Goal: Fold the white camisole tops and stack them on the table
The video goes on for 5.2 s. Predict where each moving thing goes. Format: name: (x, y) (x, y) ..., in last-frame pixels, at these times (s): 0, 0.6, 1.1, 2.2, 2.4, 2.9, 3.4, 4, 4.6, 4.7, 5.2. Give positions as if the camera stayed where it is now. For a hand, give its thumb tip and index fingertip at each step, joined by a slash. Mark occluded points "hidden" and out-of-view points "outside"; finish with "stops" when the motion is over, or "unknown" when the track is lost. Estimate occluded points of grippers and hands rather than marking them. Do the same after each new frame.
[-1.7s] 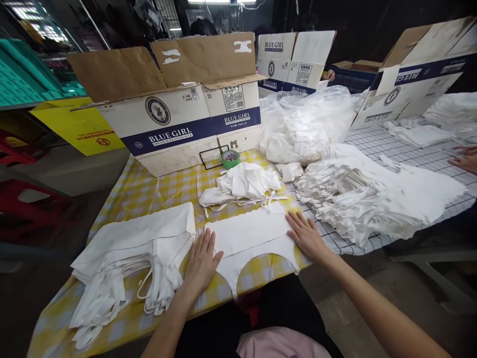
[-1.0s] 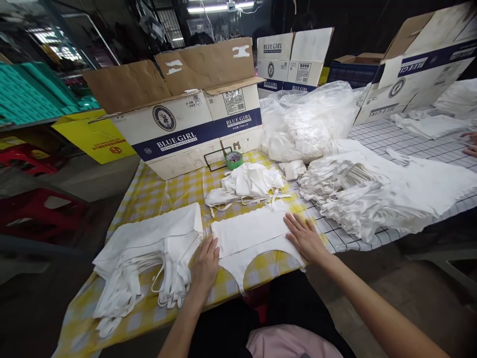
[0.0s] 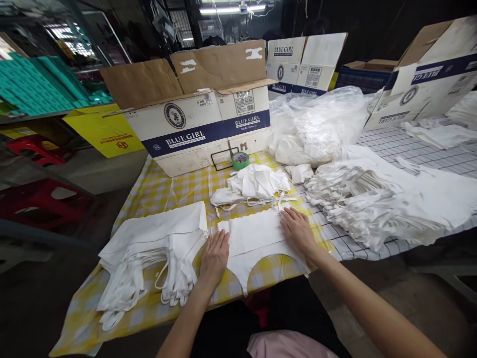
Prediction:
white camisole top: (256, 237) (256, 237) (256, 237) (256, 237) (258, 238) (260, 238) (264, 237) (286, 243) (264, 236) (262, 238) (253, 231)
left hand: (226, 246)/(229, 233) (232, 241)/(232, 228) (240, 243)/(239, 227) unknown
right hand: (282, 221)/(280, 212) (286, 233)/(280, 219) (323, 247)/(319, 239) (345, 318)/(338, 298) (313, 280)/(307, 271) (375, 313)/(382, 330) (445, 308)/(437, 305) (433, 296)/(415, 293) (343, 264)/(331, 256) (336, 259)/(324, 254) (297, 238)/(291, 239)

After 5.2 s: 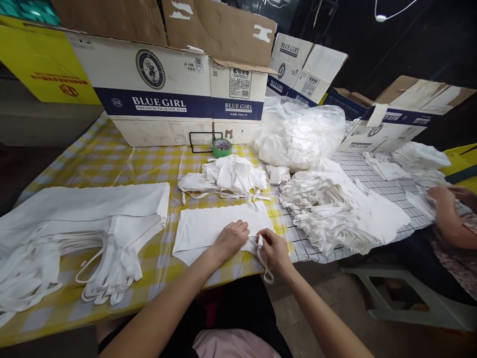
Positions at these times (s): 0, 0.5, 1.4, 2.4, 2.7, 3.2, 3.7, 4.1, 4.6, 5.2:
white camisole top: (220, 226) (218, 228) (219, 229) (229, 235) (224, 238) (217, 247) (210, 249) (215, 240) (218, 238) (223, 234)
left hand: (247, 237)/(248, 238) (248, 231)/(249, 233) (247, 233)/(247, 236) (194, 254)/(200, 235) (193, 257)/(199, 237) (192, 257)/(199, 238) (204, 299)/(219, 290) (213, 274)/(216, 285) (213, 277)/(203, 295) (205, 250)/(208, 248)
right hand: (263, 239)/(257, 239) (259, 231)/(251, 232) (252, 232)/(248, 234) (213, 306)/(213, 294) (206, 330)/(206, 341) outside (218, 299)/(216, 313) (214, 284)/(213, 309) (217, 277)/(206, 270) (215, 253)/(214, 251)

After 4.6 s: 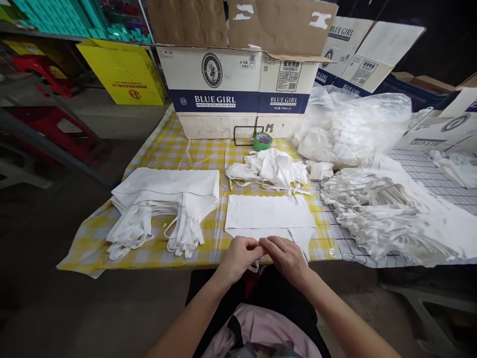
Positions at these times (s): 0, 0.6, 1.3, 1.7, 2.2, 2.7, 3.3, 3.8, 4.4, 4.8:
white camisole top: (270, 217) (269, 216) (271, 212) (269, 211) (269, 213) (269, 214) (267, 219) (271, 218) (295, 172) (271, 236)
left hand: (270, 247)/(260, 260) (253, 227)/(255, 227) (252, 222)/(253, 225) (251, 222)/(251, 226) (252, 221)/(252, 225) (253, 223)/(254, 226) (233, 207)/(234, 201) (236, 206)/(235, 205) (237, 162)/(236, 158) (219, 254)/(227, 258)
right hand: (268, 250)/(258, 242) (266, 230)/(263, 229) (259, 221)/(254, 221) (259, 220)/(252, 220) (265, 227)/(258, 229) (264, 226)/(259, 228) (300, 209)/(300, 207) (302, 207)/(303, 207) (361, 175)/(358, 171) (322, 253)/(315, 253)

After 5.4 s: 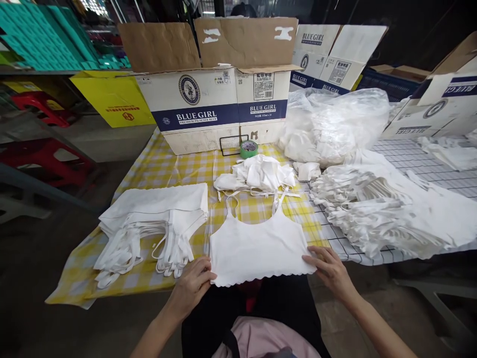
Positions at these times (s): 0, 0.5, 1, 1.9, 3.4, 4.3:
white camisole top: (259, 249) (244, 256) (79, 261) (157, 206) (152, 206) (152, 206)
white camisole top: hidden hidden hidden hidden (238, 183) (214, 232)
left hand: (207, 276)/(216, 277) (175, 253)/(182, 247) outside (121, 196)/(119, 191) (217, 208)/(231, 203) (191, 234)/(199, 232)
right hand: (318, 265)/(304, 258) (320, 241)/(312, 238) (178, 233)/(183, 238) (200, 186)/(203, 189) (244, 214)/(249, 221) (251, 212)/(250, 215)

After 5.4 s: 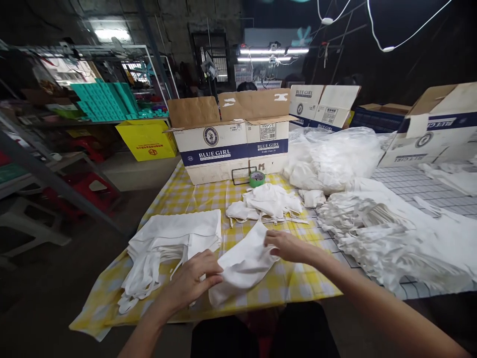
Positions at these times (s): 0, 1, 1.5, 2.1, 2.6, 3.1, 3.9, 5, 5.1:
white camisole top: (242, 264) (218, 294) (199, 322) (229, 263) (315, 261) (285, 262) (278, 262) (270, 249) (269, 247)
left hand: (222, 276)/(221, 281) (161, 230)/(164, 243) (163, 230)/(166, 251) (146, 205)/(150, 222) (93, 204)/(116, 224) (225, 228)/(223, 236) (233, 239)/(229, 244) (236, 233)/(234, 216) (238, 234)/(232, 215)
right hand: (271, 251)/(266, 249) outside/(263, 332) outside (323, 300)/(290, 267) unknown

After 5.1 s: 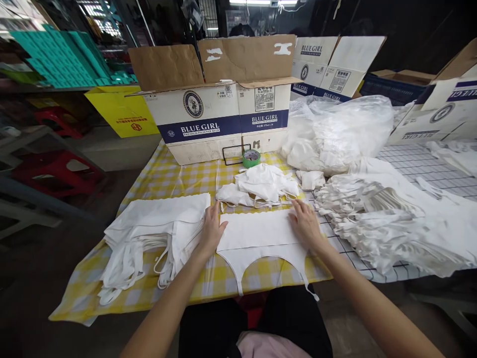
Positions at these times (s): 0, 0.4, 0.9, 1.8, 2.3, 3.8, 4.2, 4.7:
left hand: (227, 221)/(221, 201) (229, 248)/(229, 230) (234, 259)/(237, 238) (292, 254)/(296, 234) (292, 253)/(297, 235) (308, 277)/(315, 281) (296, 266)/(296, 267) (281, 240)/(281, 244)
right hand: (292, 214)/(290, 203) (301, 234)/(295, 220) (300, 228)/(298, 215) (356, 332)/(342, 315) outside (320, 280)/(318, 279) (304, 266)/(302, 273) (299, 246)/(297, 252)

